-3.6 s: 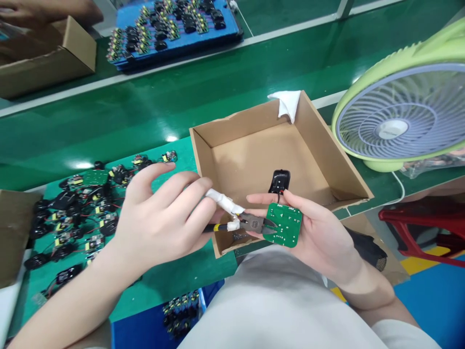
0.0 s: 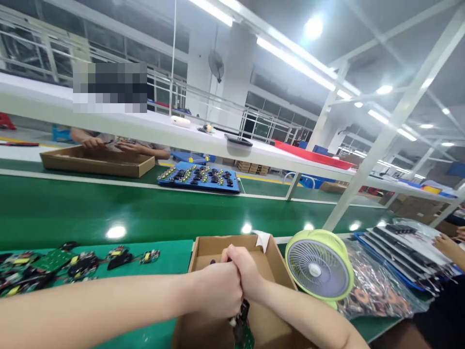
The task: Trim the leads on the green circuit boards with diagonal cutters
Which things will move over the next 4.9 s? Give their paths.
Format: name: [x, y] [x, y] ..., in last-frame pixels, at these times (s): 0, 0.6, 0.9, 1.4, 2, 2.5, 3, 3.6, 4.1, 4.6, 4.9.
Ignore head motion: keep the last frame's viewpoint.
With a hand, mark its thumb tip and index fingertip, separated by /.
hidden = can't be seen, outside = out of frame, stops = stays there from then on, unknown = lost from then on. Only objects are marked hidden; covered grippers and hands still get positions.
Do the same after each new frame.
diagonal cutters with taped handles: [235, 316] [231, 316] [227, 279] outside [160, 323] [160, 318] [162, 317] [208, 307] [213, 319] [171, 323] [168, 318]
green circuit board with wired black cover: [244, 334] [240, 320] outside outside [258, 319] [267, 329] [268, 329] [238, 335] [245, 319] [255, 310] [254, 309]
left hand: [229, 296]/[223, 299] [217, 300]/[220, 297] [215, 277]/[218, 278] [149, 333]/outside [178, 309]/outside [178, 304]/[163, 341] [183, 304]/[163, 344] [231, 316]/[218, 329] [238, 316]/[226, 335] [185, 322]/[185, 335] [176, 322]/[181, 330]
right hand: [229, 240]/[228, 268] [208, 245]/[214, 270] [223, 249]/[223, 247] [245, 347]/[228, 347] outside/[240, 330] outside/[241, 347] outside/[241, 346] outside/[229, 321] [255, 326]/[243, 317] [266, 312]/[253, 312] [266, 312]/[253, 308]

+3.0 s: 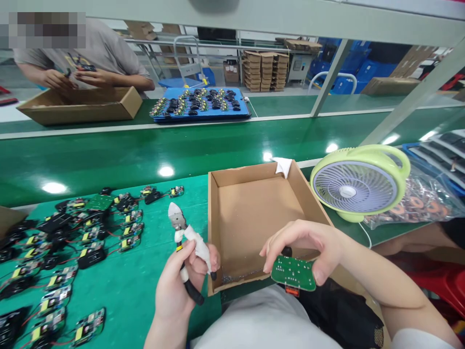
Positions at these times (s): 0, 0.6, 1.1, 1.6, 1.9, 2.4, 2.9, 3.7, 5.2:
diagonal cutters with taped handles: [184, 246] [227, 235] [234, 244] [195, 249] [190, 247] [224, 249] [236, 248] [242, 257] [245, 255]
green circuit board with wired black cover: [294, 273] [258, 267] [265, 251] [275, 250] [274, 248] [279, 243] [283, 245] [280, 253] [279, 254]
left hand: [199, 236]/[193, 261] [250, 244]/[242, 248] [259, 243]/[249, 253] [208, 247]/[211, 254] [199, 248]/[206, 252] [223, 251]/[226, 262] [225, 249]/[230, 259] [231, 256]/[231, 261] [231, 244]/[229, 246]
right hand: [318, 305]/[263, 272] [266, 287]/[249, 250] [277, 249]/[264, 241] [288, 241]/[274, 242] [288, 241]/[274, 239] [292, 249]/[292, 242] [291, 260]/[298, 248] [283, 274]/[297, 258] [283, 276]/[297, 256]

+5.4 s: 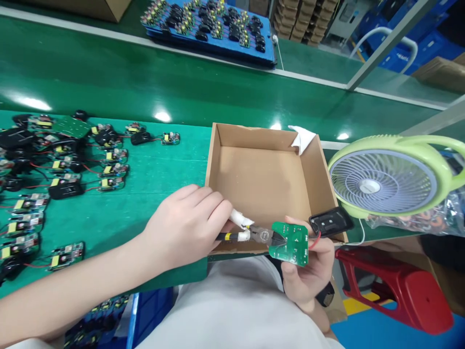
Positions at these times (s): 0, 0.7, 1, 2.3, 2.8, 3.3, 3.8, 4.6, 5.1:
diagonal cutters with taped handles: [242, 228] [242, 224] [245, 224] [236, 224] [239, 231] [238, 235] [235, 230] [238, 239] [233, 223]
left hand: [227, 210]/[222, 217] [227, 212]/[216, 222] [229, 213]/[219, 219] [226, 218]/[221, 224] [225, 222]/[218, 228] [223, 222]/[215, 234] [225, 220]/[219, 222] [224, 225]/[215, 236] [222, 218]/[220, 216]
right hand: [283, 262]/[304, 246] [286, 257]/[301, 243] [290, 256]/[304, 242] [287, 265]/[299, 244] [281, 268]/[296, 252] [280, 272]/[296, 256] [286, 266]/[298, 246] [281, 267]/[296, 249] [294, 258]/[292, 242]

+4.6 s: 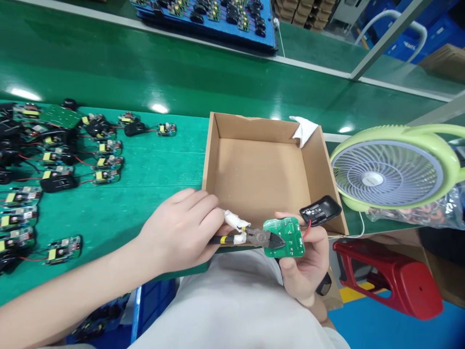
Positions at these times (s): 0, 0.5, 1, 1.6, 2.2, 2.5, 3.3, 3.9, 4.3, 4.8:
diagonal cutters with taped handles: [238, 232] [233, 216] [233, 218] [230, 225] [232, 226] [232, 228] [233, 220] [232, 220] [235, 226] [234, 229]
green circuit board with wired black cover: [283, 238] [282, 239] [276, 244] [273, 239] [273, 241] [272, 243] [270, 237] stops
left hand: [223, 218]/[214, 229] [221, 211]/[219, 208] [216, 211]/[216, 212] [213, 217]/[208, 222] [213, 218]/[206, 223] [213, 216]/[204, 227] [217, 214]/[208, 221] [220, 215]/[212, 222] [223, 219]/[214, 223] [218, 220]/[211, 230]
right hand: [282, 260]/[297, 242] [296, 251]/[293, 235] [297, 241]/[278, 232] [274, 261]/[286, 238] [273, 264]/[285, 241] [272, 268]/[286, 246] [274, 257]/[284, 238] [274, 257]/[285, 237] [271, 256]/[285, 237] [267, 258]/[284, 239]

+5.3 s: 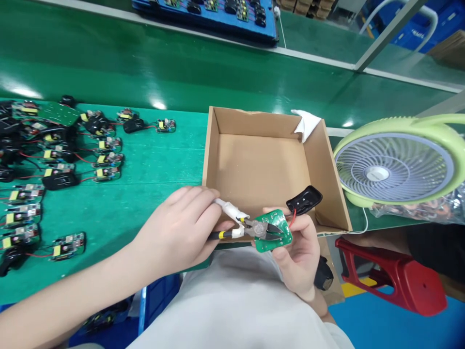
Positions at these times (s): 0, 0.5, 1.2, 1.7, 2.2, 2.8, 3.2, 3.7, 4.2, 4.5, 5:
diagonal cutters with taped handles: [236, 224] [237, 226] [241, 205] [247, 205] [247, 207] [234, 172] [239, 178] [260, 169] [220, 149] [227, 170] [233, 182]
green circuit board with wired black cover: [272, 231] [272, 229] [286, 220] [278, 225] [279, 236] [278, 216] [301, 241] [333, 240] [289, 214] [279, 220] [291, 222]
left hand: [224, 215]/[217, 216] [221, 218]/[213, 228] [227, 204]/[228, 204] [230, 205]/[231, 200] [231, 206]/[226, 207] [235, 184]/[223, 178] [246, 185]/[224, 192] [244, 178]/[241, 186] [206, 154]/[199, 167] [200, 171]/[207, 175] [203, 178]/[222, 181]
right hand: [272, 249]/[285, 232] [271, 250]/[285, 233] [309, 214]/[289, 220] [299, 224]/[284, 220] [301, 234]/[285, 224] [292, 209]/[282, 212] [309, 222]/[297, 242] [357, 235]/[322, 226] [310, 214]/[294, 213] [299, 220]/[285, 215] [309, 225]/[297, 221]

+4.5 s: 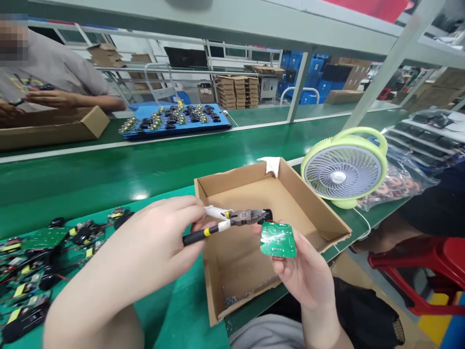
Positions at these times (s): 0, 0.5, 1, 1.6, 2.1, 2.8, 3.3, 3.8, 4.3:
diagonal cutters with taped handles: [221, 220] [230, 229] [231, 229] [227, 228] [248, 238] [247, 240] [244, 239] [247, 237] [239, 224]
green circuit board with wired black cover: [278, 240] [288, 238] [292, 236] [289, 237] [287, 237] [282, 241] [281, 240] [293, 232] [311, 228]
left hand: [199, 229]/[206, 232] [202, 236]/[220, 232] [203, 237]/[221, 235] [200, 234]/[212, 235] [220, 237]/[227, 243] [220, 225]/[222, 239] [219, 217]/[219, 238] [214, 223]/[222, 236] [211, 219]/[214, 230]
right hand: [292, 232]/[281, 235] [301, 232]/[293, 235] [304, 230]/[296, 230] [302, 230]/[297, 234] [300, 231]/[294, 235] [295, 233]/[290, 237] [293, 233]/[290, 237] [301, 238]/[305, 235] [310, 240]/[329, 242]

